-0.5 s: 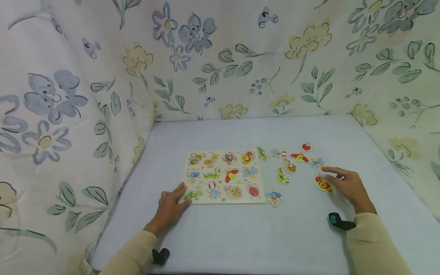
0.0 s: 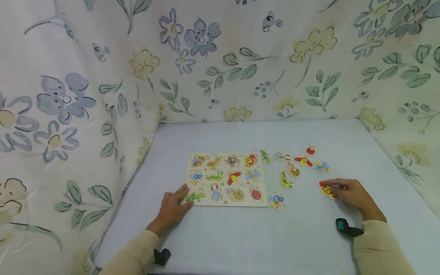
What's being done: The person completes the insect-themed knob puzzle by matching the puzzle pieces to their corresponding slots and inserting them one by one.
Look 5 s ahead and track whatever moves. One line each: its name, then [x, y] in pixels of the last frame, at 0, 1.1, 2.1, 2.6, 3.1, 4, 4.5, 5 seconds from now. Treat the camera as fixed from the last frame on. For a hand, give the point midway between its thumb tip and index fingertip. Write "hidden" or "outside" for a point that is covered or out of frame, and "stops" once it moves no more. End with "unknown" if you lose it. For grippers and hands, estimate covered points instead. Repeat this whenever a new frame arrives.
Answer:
red and yellow bee puzzle piece: [328, 189] [308, 156] [260, 152] [251, 156] [248, 159] stops
right hand: [327, 187] [312, 158] [261, 150] [253, 153] [249, 158] [249, 161] [249, 160] [262, 152]

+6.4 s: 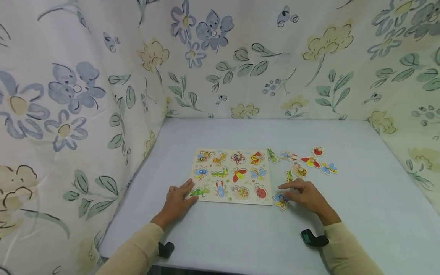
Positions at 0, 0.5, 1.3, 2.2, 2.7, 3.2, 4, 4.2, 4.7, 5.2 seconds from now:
blue fly puzzle piece: [280, 200] [279, 200] [277, 187] [248, 170] [234, 167] [218, 166] [199, 168] [196, 169] [196, 173] [196, 174]
right hand: [282, 194] [281, 200] [278, 188] [250, 170] [235, 167] [218, 167] [200, 168] [196, 169] [196, 173] [196, 174]

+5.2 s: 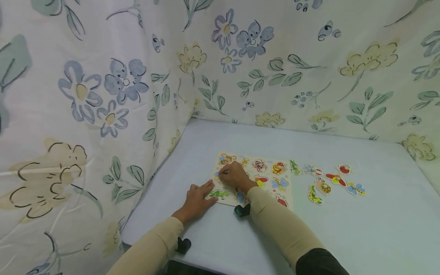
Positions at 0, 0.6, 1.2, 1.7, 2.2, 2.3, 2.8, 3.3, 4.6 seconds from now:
green caterpillar puzzle piece: [314, 196] [314, 196] [314, 196] [314, 196] [314, 196] [314, 196] [316, 193] [317, 192] [288, 173]
right hand: [218, 175] [225, 171] [254, 161] [276, 166] [305, 180] [309, 182] [314, 189] [315, 192] [286, 172]

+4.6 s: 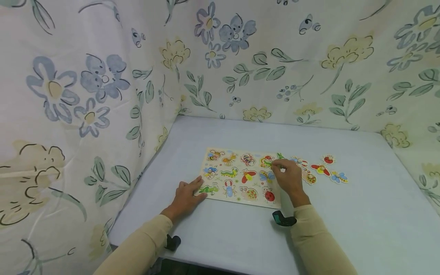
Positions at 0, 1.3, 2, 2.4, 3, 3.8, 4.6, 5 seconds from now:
green caterpillar puzzle piece: [273, 166] [236, 164] [230, 169] [226, 172] [225, 173] [226, 173] [230, 173] [230, 173]
right hand: [272, 165] [238, 164] [231, 167] [228, 170] [226, 172] [226, 173] [243, 171] [265, 166]

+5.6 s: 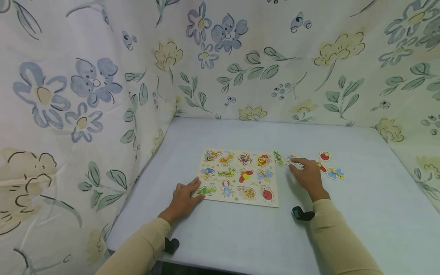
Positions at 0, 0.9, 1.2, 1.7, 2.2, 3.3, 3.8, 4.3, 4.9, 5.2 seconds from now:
red-winged firefly puzzle piece: [322, 167] [316, 165] [316, 165] [319, 162] [316, 162] [284, 159] [265, 160] [254, 164] [244, 172] [243, 174]
right hand: [293, 163] [321, 165] [320, 164] [324, 161] [318, 160] [285, 156] [265, 157] [254, 160] [244, 168] [243, 170]

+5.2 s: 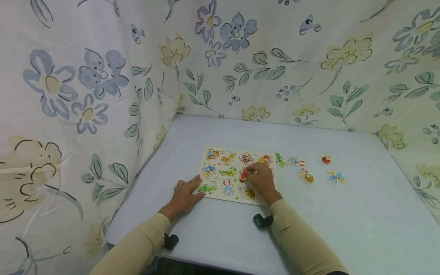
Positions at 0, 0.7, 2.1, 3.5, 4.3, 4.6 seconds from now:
right hand: [245, 170] [244, 173] [256, 170] [338, 165] [337, 175] [337, 175]

